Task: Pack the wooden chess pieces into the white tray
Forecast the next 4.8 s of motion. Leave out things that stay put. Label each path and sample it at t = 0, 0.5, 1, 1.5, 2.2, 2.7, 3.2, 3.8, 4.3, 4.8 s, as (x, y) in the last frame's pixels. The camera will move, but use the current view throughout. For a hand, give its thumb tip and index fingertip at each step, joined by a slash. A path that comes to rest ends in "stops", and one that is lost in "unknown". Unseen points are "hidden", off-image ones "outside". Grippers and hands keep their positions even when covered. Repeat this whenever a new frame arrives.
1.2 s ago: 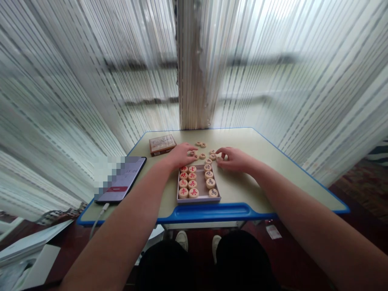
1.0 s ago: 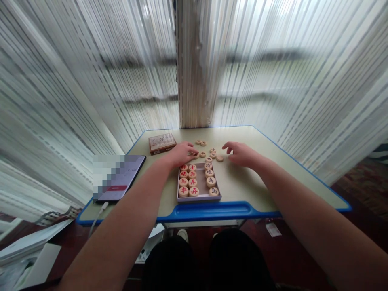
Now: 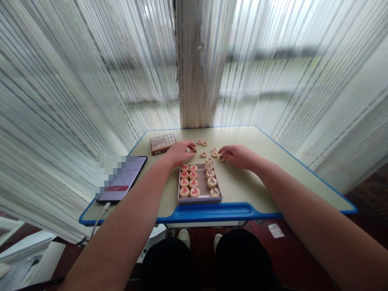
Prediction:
round wooden chess piece: (222, 158) (221, 162) (220, 184) (215, 191) stops
round wooden chess piece: (215, 150) (215, 150) (215, 150) (215, 150) (215, 150) (215, 150) (215, 150) (208, 155) (207, 148) (200, 158)
left hand: (194, 154)/(195, 148) (202, 151)/(193, 152) (200, 152)/(191, 153) (199, 153)/(191, 154) (199, 154)/(191, 154) (199, 154)/(191, 154) (199, 154)/(192, 154) (209, 161)/(203, 156) (205, 150)/(208, 148) (202, 161)/(199, 157)
right hand: (223, 153)/(218, 155) (225, 164)/(217, 160) (217, 189)/(227, 184) (215, 188)/(225, 186) (217, 191)/(211, 190) (216, 192)/(210, 192) (213, 169)/(209, 172) (209, 159)/(205, 155) (212, 152)/(207, 147) (216, 152)/(212, 154)

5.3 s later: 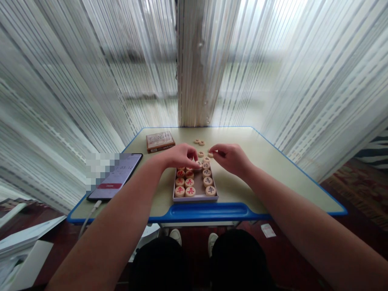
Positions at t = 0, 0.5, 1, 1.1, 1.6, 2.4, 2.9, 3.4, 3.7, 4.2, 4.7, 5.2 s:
round wooden chess piece: (210, 155) (210, 155) (210, 155) (210, 155) (210, 155) (210, 155) (210, 155) (204, 157) (197, 167) stops
left hand: (200, 169)/(196, 165) (200, 171)/(198, 164) (199, 171)/(197, 168) (200, 172)/(197, 169) (199, 171)/(198, 170) (200, 171)/(197, 170) (199, 152)/(193, 156) (196, 152)/(191, 155) (199, 152)/(192, 155) (200, 151)/(193, 156) (198, 152)/(191, 157) (196, 152)/(191, 156)
right hand: (214, 153)/(209, 154) (216, 152)/(210, 153) (216, 153)/(210, 154) (216, 152)/(210, 154) (216, 152)/(210, 154) (215, 152)/(210, 152) (221, 151)/(215, 150) (204, 159)/(204, 154) (198, 169)/(197, 168) (201, 166)/(197, 168) (202, 161)/(198, 160) (199, 170)/(195, 169)

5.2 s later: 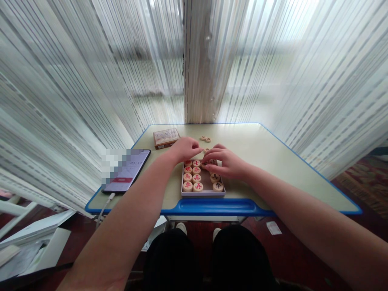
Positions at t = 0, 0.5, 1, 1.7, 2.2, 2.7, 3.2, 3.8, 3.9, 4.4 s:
round wooden chess piece: (207, 140) (207, 140) (207, 140) (207, 140) (207, 140) (207, 140) (209, 138) (212, 148) (212, 147) (205, 169)
left hand: (203, 148)/(198, 152) (201, 146)/(194, 151) (206, 146)/(208, 153) (194, 146)/(199, 145) (194, 147)/(197, 147) (198, 148)/(199, 146) (196, 151)/(202, 148) (200, 153)/(199, 146) stops
right hand: (206, 165)/(202, 164) (217, 149)/(211, 147) (220, 151)/(213, 149) (217, 150)/(214, 148) (210, 156)/(210, 155) (220, 149)/(217, 148) (212, 141)/(209, 139) (213, 147)/(212, 146) (212, 147)/(212, 146) (206, 172)/(202, 169)

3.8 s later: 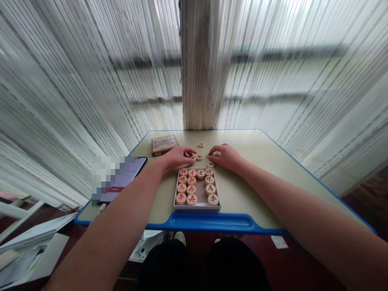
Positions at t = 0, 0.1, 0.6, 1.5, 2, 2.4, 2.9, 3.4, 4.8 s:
round wooden chess piece: (209, 157) (209, 156) (199, 181) (199, 185) (199, 185) (199, 184) (199, 184) stops
right hand: (210, 156)/(210, 155) (210, 156)/(210, 154) (201, 184)/(197, 180) (202, 191)/(202, 196) (204, 189)/(204, 198) (202, 199)/(199, 201) unknown

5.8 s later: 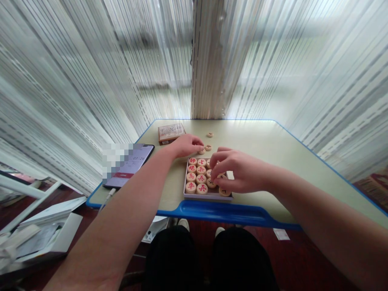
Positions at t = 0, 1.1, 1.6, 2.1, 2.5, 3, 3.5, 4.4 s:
right hand: (216, 180)/(213, 185) (210, 181)/(211, 181) (210, 183)/(211, 182) (228, 145)/(223, 142) (225, 153)/(217, 152) (229, 154)/(217, 150) (228, 154)/(220, 152) (219, 154)/(217, 150)

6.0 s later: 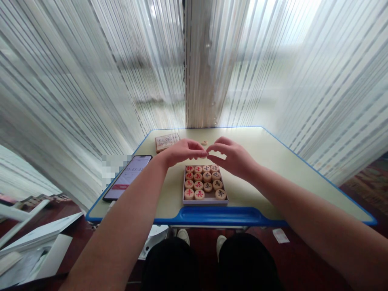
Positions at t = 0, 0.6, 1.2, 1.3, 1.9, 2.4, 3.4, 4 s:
round wooden chess piece: (207, 154) (206, 152) (206, 161) (206, 161) (215, 157) (210, 149) (208, 166) (207, 183)
right hand: (208, 156)/(206, 152) (211, 155)/(207, 146) (210, 157)/(207, 158) (210, 159)/(206, 159) (214, 157)/(214, 156) (209, 147)/(209, 149) (208, 170)/(206, 165) (208, 186)/(204, 181)

